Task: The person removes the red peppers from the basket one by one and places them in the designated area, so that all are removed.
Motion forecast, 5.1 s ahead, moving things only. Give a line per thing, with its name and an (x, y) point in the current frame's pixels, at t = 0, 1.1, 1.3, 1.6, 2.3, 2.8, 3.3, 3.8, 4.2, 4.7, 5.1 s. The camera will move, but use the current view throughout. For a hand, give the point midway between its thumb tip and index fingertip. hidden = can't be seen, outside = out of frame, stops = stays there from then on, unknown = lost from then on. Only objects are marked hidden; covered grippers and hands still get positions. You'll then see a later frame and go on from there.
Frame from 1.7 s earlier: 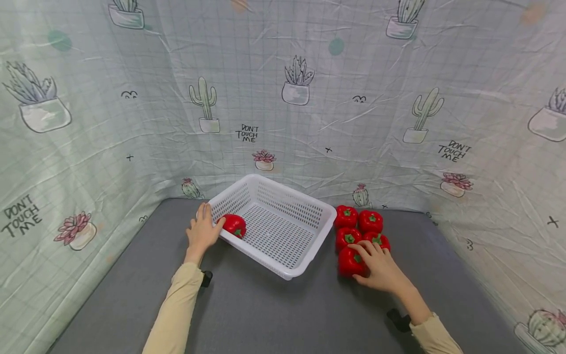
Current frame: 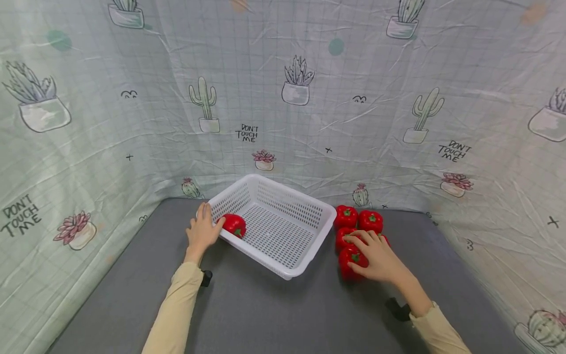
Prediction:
red bell pepper: (233, 226) (233, 226) (233, 226) (233, 226) (233, 226) (233, 226) (232, 225) (238, 228) (241, 230) (245, 231) (252, 232)
right hand: (346, 254) (300, 218) (288, 213) (272, 203) (245, 204) (235, 221) (231, 230) (236, 229) (238, 231) (241, 234) (246, 234)

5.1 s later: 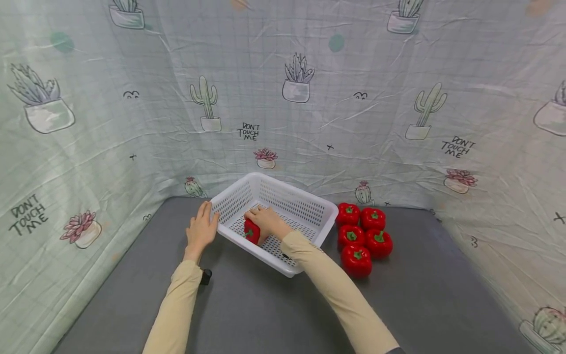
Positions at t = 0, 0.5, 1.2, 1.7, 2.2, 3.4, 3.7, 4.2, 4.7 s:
red bell pepper: (254, 230) (256, 227) (259, 227) (270, 233) (291, 235) (353, 251) (366, 254) (384, 254) (393, 259)
right hand: (248, 232) (249, 230) (252, 227) (264, 235) (286, 238) (348, 252) (363, 254) (381, 255) (391, 259)

